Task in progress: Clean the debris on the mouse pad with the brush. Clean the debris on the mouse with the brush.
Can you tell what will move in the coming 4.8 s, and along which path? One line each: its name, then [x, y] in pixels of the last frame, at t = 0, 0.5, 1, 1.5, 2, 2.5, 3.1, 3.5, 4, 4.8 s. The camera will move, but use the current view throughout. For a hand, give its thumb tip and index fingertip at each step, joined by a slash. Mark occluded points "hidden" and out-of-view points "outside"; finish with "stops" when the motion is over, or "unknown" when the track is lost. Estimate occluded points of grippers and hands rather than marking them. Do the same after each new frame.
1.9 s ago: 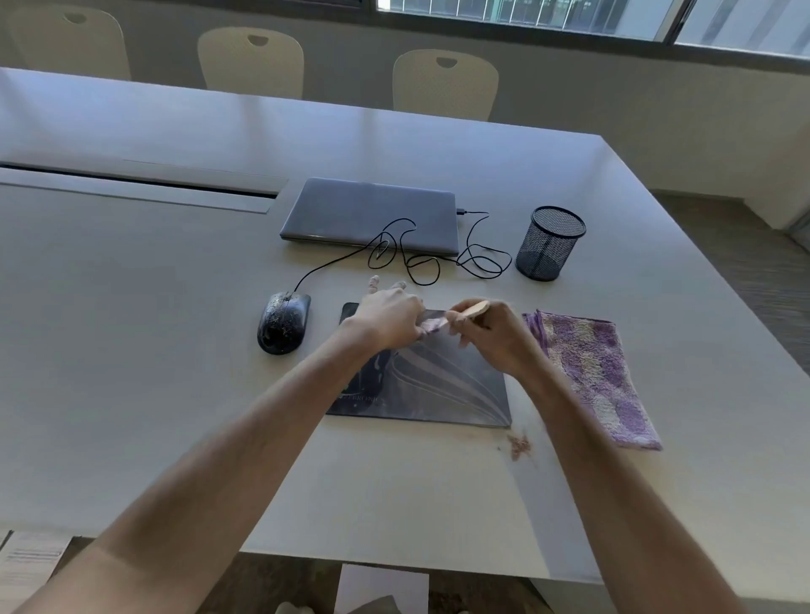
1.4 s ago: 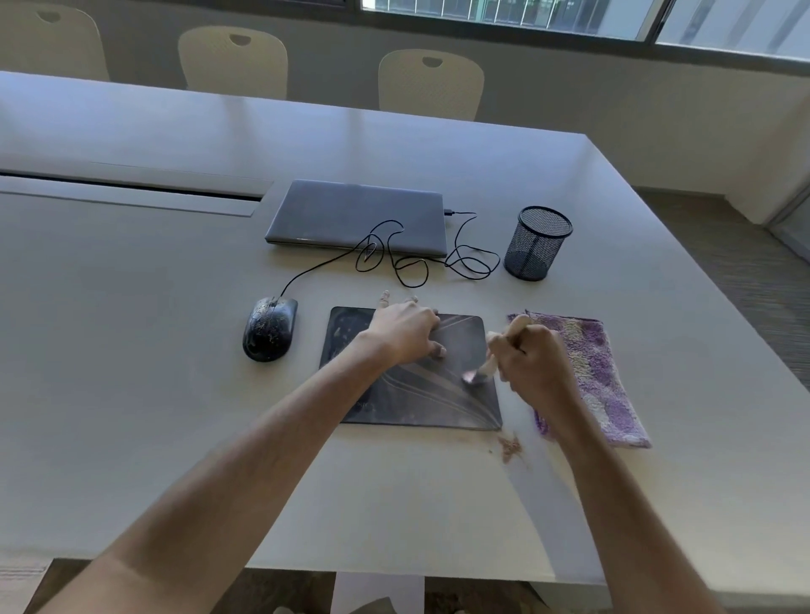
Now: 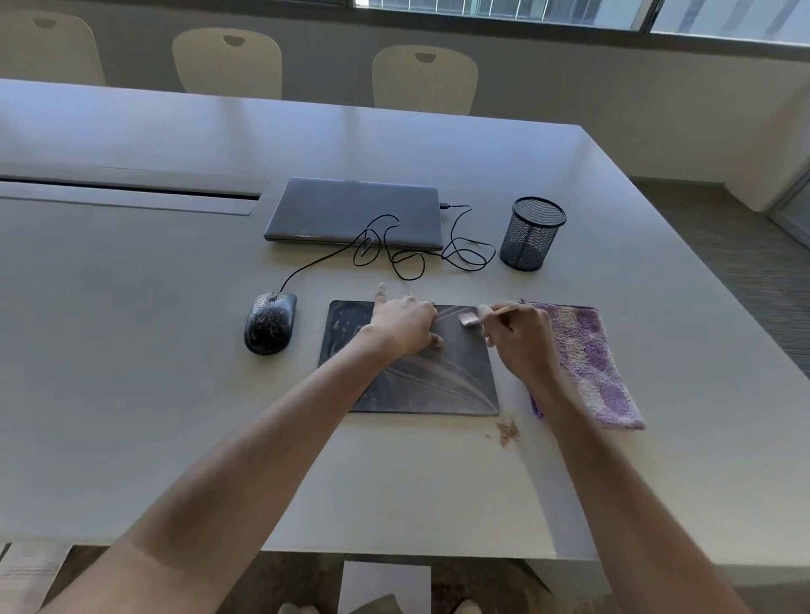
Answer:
small wooden-handled brush: [491, 314] [546, 372] [482, 314] [521, 341] [516, 355] [479, 322] [357, 272] [306, 262] [298, 271] [282, 277]
left hand: [443, 337]/[430, 314] [443, 337]/[430, 318] [442, 338]/[430, 316] [442, 337]/[430, 317] [441, 335]/[431, 313] [436, 328]/[426, 295] [272, 348]/[249, 278] [266, 362]/[252, 287] stops
right hand: [487, 305]/[491, 337] [543, 354]/[527, 377] [479, 306]/[477, 334] [516, 324]/[511, 353] [513, 337]/[508, 363] [476, 316]/[471, 327] [357, 264]/[359, 285] [305, 249]/[304, 276] [297, 255]/[300, 289] [280, 271]/[294, 296]

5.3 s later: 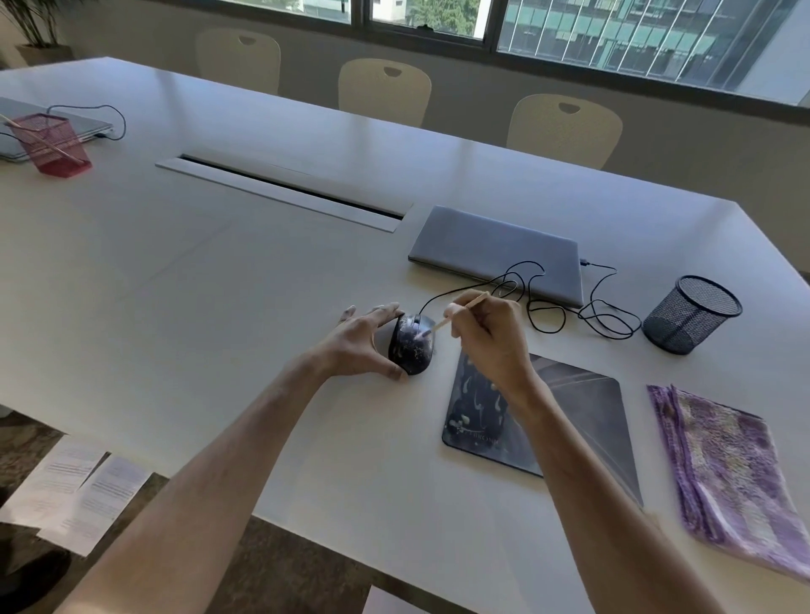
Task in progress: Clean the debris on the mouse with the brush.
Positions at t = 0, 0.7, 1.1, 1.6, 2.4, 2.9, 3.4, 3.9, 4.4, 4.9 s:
small wooden-handled brush: [453, 315] [468, 319] [478, 330] [473, 313] [458, 302] [466, 301] [469, 303] [463, 304] [455, 300] [459, 305]
left hand: [407, 375]/[396, 303] [408, 376]/[397, 304] [406, 375]/[397, 304] [408, 376]/[398, 306] [405, 377]/[399, 305] [405, 376]/[400, 306] [401, 377]/[403, 309] [401, 378]/[414, 312] [405, 375]/[420, 316] [406, 377]/[421, 318]
right hand: [454, 307]/[454, 328] [472, 309]/[461, 331] [482, 314]/[465, 340] [477, 302]/[464, 321] [458, 304]/[445, 311] [462, 298]/[459, 305] [454, 299]/[456, 302] [452, 296]/[452, 304] [442, 296]/[441, 303] [445, 289]/[449, 313]

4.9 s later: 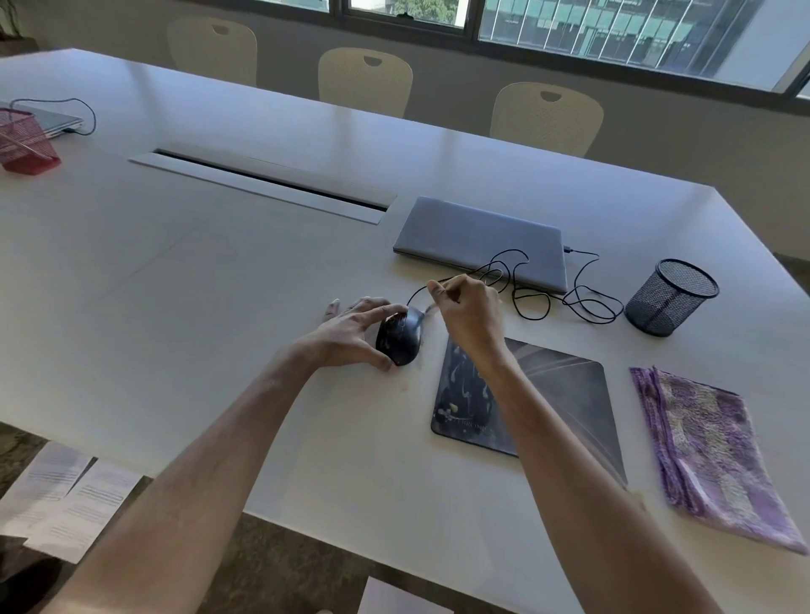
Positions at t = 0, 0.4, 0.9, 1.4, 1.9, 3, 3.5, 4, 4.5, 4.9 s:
small wooden-handled brush: [444, 295] [442, 285] [453, 299] [436, 325] [445, 365] [458, 309] [446, 310] [472, 312] [598, 313] [700, 304]
left hand: [393, 368]/[407, 309] [393, 369]/[408, 309] [393, 368]/[410, 311] [392, 369]/[408, 309] [392, 367]/[407, 310] [392, 370]/[409, 312] [393, 371]/[412, 315] [391, 372]/[409, 311] [448, 344]/[445, 281] [607, 397]/[604, 344]
right hand: [430, 279]/[434, 303] [432, 274]/[432, 300] [448, 281]/[452, 314] [435, 314]/[433, 346] [433, 356]/[434, 364] [459, 297]/[450, 314] [452, 306]/[439, 313] [477, 308]/[465, 311] [596, 313]/[595, 312] [702, 306]/[698, 297]

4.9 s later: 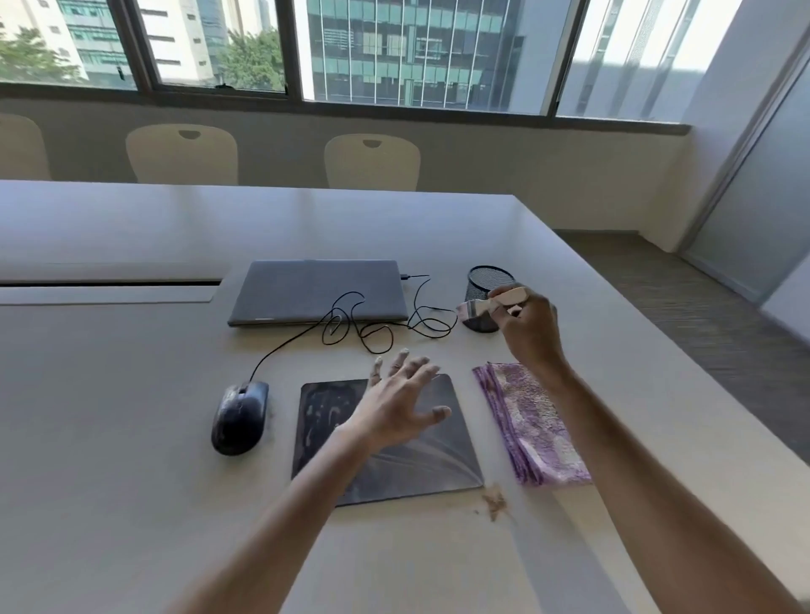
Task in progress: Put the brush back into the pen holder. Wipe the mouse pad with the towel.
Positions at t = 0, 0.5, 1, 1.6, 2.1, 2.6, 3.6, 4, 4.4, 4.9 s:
small wooden-handled brush: [492, 303] [524, 270] [506, 283] [482, 283] stops
purple patterned towel: [534, 423] [534, 423] [534, 423] [534, 423] [540, 422] [536, 405] [435, 373] [402, 379] [386, 367] [385, 424]
left hand: [448, 407]/[437, 359] [471, 394]/[449, 354] [468, 398]/[447, 361] [469, 399]/[447, 363] [471, 396]/[449, 360] [504, 389]/[484, 358] [425, 364]/[408, 330] [397, 396]/[388, 336] [309, 434]/[320, 381] [303, 465]/[305, 382]
right hand: [492, 305]/[487, 298] [532, 270]/[523, 265] [513, 275]/[507, 280] [499, 327]/[502, 327] [556, 392]/[573, 394] [536, 371]/[545, 357] [420, 358]/[445, 328] [403, 358]/[392, 353] [392, 365]/[388, 345] [362, 437]/[346, 380]

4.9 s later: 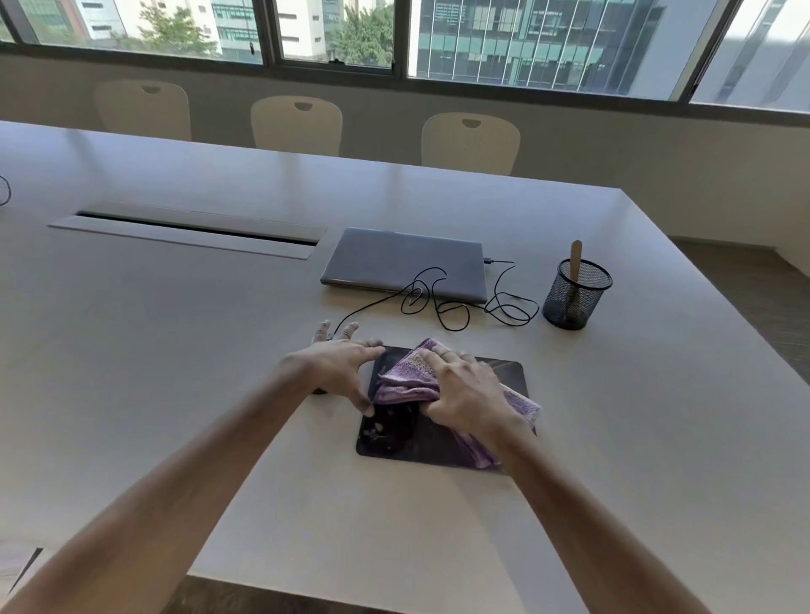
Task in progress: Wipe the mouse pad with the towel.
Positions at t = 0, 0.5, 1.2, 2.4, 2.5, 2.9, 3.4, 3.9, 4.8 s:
purple patterned towel: [453, 396] [456, 391] [439, 408] [453, 370] [452, 371] [442, 411] [444, 382] [433, 397] [412, 412]
left hand: [372, 416]/[383, 343] [370, 419]/[394, 356] [370, 418]/[386, 344] [368, 419]/[387, 352] [370, 418]/[390, 353] [369, 416]/[387, 345] [368, 421]/[391, 350] [372, 414]/[387, 352] [387, 380]/[384, 353]
right hand: [429, 404]/[421, 349] [426, 382]/[416, 345] [398, 405]/[389, 410] [423, 379]/[404, 343] [415, 379]/[398, 345] [413, 417]/[392, 417] [394, 384]/[383, 360] [409, 391]/[404, 403] [373, 435]/[355, 420]

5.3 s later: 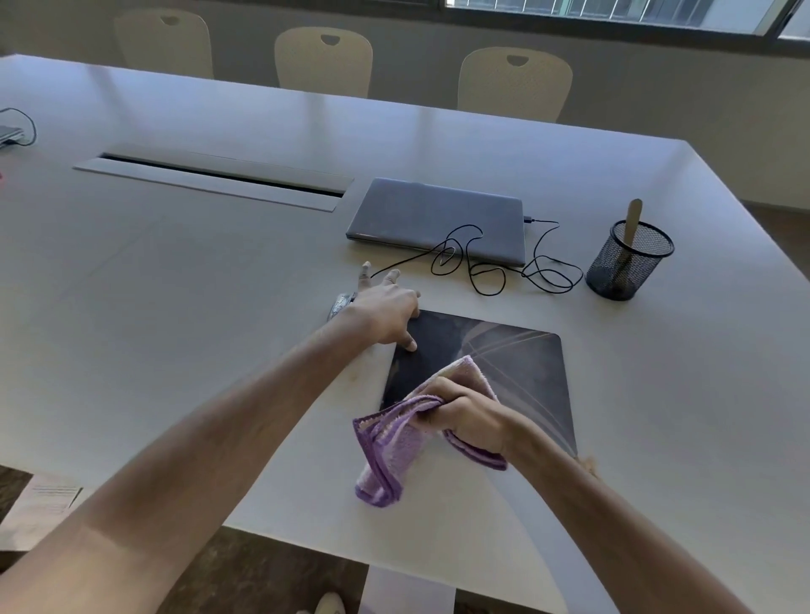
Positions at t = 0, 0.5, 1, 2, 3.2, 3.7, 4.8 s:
purple patterned towel: [424, 428] [484, 346] [511, 342] [458, 375] [478, 368] [577, 374] [503, 343]
left hand: [415, 347]/[413, 314] [422, 305]/[422, 301] [468, 312]/[473, 315] [402, 335]/[413, 314] [410, 339]/[407, 326] [401, 342]/[400, 327] [499, 300]/[476, 243]
right hand: [415, 422]/[405, 418] [512, 311]/[478, 314] [531, 298]/[500, 291] [412, 352]/[413, 318] [438, 346]/[445, 309] [554, 351]/[550, 310] [538, 339]/[554, 284]

